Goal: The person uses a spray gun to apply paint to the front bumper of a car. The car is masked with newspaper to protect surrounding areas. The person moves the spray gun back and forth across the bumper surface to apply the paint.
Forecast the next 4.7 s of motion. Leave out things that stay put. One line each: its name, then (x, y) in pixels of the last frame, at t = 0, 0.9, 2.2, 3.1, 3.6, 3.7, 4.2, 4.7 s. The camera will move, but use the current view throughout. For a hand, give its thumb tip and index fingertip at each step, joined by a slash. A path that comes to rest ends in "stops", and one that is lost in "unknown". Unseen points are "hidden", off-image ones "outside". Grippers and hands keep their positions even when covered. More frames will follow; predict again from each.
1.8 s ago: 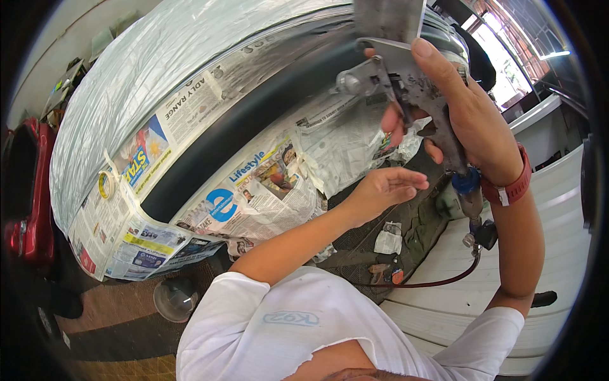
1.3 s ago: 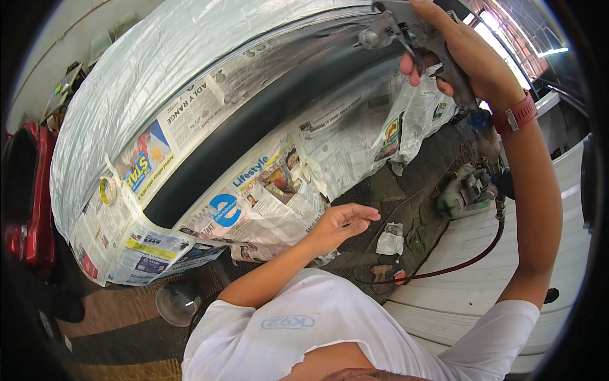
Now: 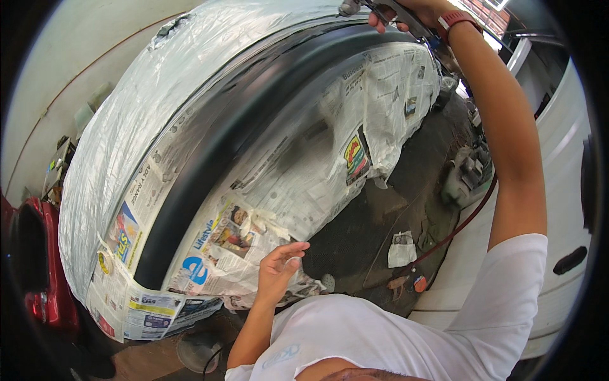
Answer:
metal spray gun with paint cup and air hose: (395, 11) (428, 30) (408, 59) (433, 59) (409, 87) (413, 87) (444, 129) (469, 121)
left hand: (300, 260)/(301, 245) (325, 241)/(319, 230) (325, 235)/(319, 226) (329, 235)/(323, 225) (332, 234)/(326, 224) (332, 233)/(327, 224) (363, 195)/(353, 183) (408, 110)/(404, 84)
right hand: outside/(358, 3) (426, 7)/(419, 22) (417, 44)/(393, 59) (434, 45)/(422, 55) (424, 73)/(392, 77) (425, 73)/(395, 80) (456, 123)/(433, 114) (479, 117)/(458, 115)

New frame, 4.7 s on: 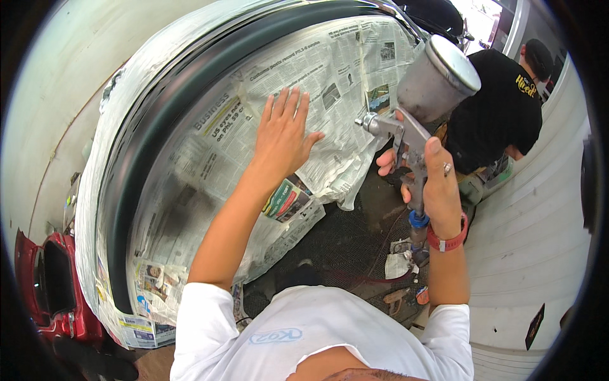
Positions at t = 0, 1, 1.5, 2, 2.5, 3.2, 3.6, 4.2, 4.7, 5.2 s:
metal spray gun with paint cup and air hose: (413, 141) (408, 26) (423, 27) (418, 21) (417, 23) (375, 14) (389, 16) (414, 26) (406, 31) (388, 42)
left hand: (320, 131)/(304, 93) (349, 36)/(327, 13) (379, 28)/(359, 10) (312, 21)/(281, 11) (374, 29)/(356, 12) (323, 40)/(297, 21) (346, 34)/(328, 20) (373, 27)/(355, 9) (333, 37)/(307, 23) (387, 96)/(380, 88)
right hand: (433, 133)/(393, 129) (416, 15)/(393, 26) (431, 21)/(412, 28) (428, 16)/(405, 19) (427, 16)/(404, 18) (384, 4)/(358, 11) (399, 7)/(375, 12) (422, 20)/(402, 24) (417, 24)/(394, 25) (401, 33)/(372, 41)

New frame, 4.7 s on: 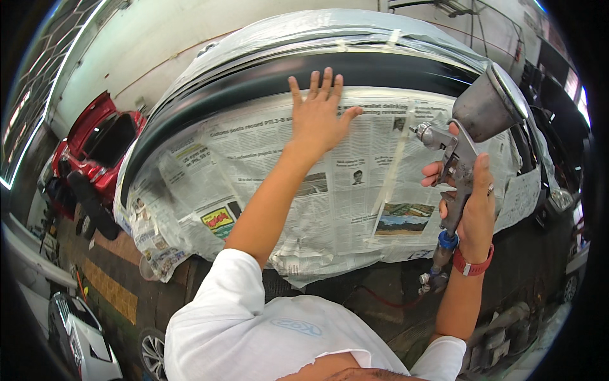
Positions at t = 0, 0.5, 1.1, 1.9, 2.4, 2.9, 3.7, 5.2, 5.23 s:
metal spray gun with paint cup and air hose: (462, 154) (361, 168) (220, 158) (209, 134) (126, 168) (111, 170) (97, 174) (97, 157) (96, 155)
left hand: (361, 110)/(340, 77) (342, 235)/(352, 217) (247, 244)/(256, 240) (188, 279)/(199, 275) (152, 265)/(160, 259) (125, 238)/(135, 233) stops
right hand: (487, 150)/(452, 131) (380, 164)/(351, 149) (170, 156)/(206, 135) (181, 111)/(223, 124) (108, 160)/(137, 152) (99, 161)/(123, 167) (87, 168)/(106, 173) (89, 140)/(104, 150) (89, 137)/(104, 147)

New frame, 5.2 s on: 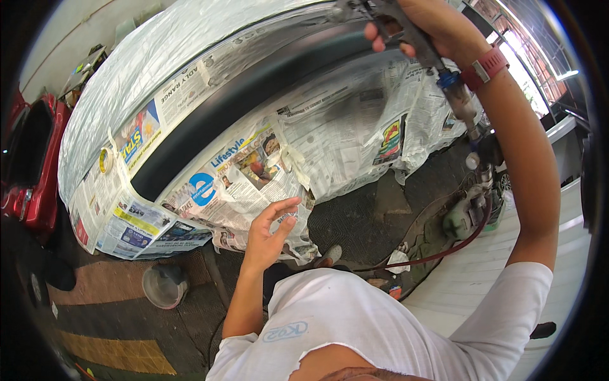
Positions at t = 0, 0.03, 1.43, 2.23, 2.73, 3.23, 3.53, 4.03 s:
metal spray gun with paint cup and air hose: (395, 19) (411, 18) (316, 98) (396, 134) (457, 82) (482, 64) (427, 55) (497, 81)
left hand: (296, 217)/(296, 200) (295, 217)/(295, 200) (301, 217)/(301, 201) (305, 214)/(305, 198) (304, 214)/(302, 198) (315, 212)/(315, 196) (323, 211)/(323, 196) (319, 209)/(317, 195)
right hand: outside/(362, 8) outside/(372, 6) (324, 84)/(313, 122) (420, 121)/(379, 130) (469, 70)/(443, 83) (483, 19)/(459, 37) outside/(401, 36) outside/(452, 14)

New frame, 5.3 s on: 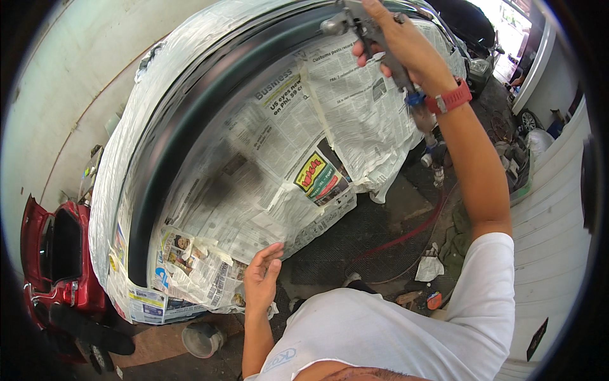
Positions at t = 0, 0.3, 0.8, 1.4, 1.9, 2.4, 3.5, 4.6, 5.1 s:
metal spray gun with paint cup and air hose: (366, 27) (361, 40) (394, 5) outside (192, 17) outside outside (79, 193) (117, 211)
left hand: (279, 259)/(278, 246) (286, 259)/(285, 245) (281, 263)/(280, 249) (250, 278)/(253, 265) (204, 283)/(204, 271) (127, 274)/(128, 263) (99, 255)/(101, 248) (99, 254)/(102, 246) (92, 269)/(94, 257)
right hand: outside/(350, 29) (361, 13)/(346, 44) outside/(383, 5) outside/(243, 1) (152, 7)/(187, 27) outside outside (67, 189)/(96, 192) (98, 212)/(135, 213)

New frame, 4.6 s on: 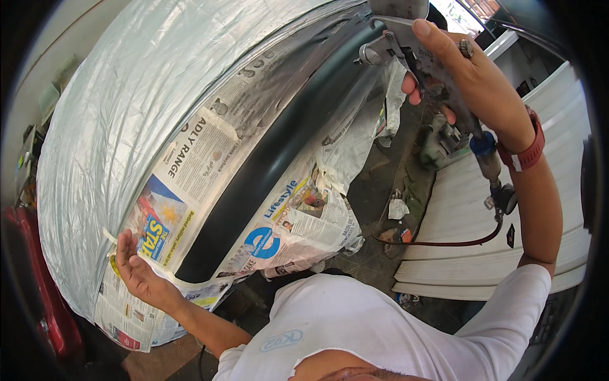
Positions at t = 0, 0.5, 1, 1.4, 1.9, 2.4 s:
metal spray gun with paint cup and air hose: (417, 52) (442, 101) (446, 219) (421, 278) (409, 267) (417, 245)
left hand: (129, 255)/(122, 236) (151, 291)/(132, 264) (294, 298)/(259, 265) (446, 175)/(444, 160) (375, 240)/(365, 236) (385, 216)/(370, 217)
right hand: (416, 27)/(400, 65) (459, 96)/(429, 108) (444, 229)/(445, 213) (418, 283)/(420, 273) (408, 277)/(410, 265) (415, 246)/(415, 250)

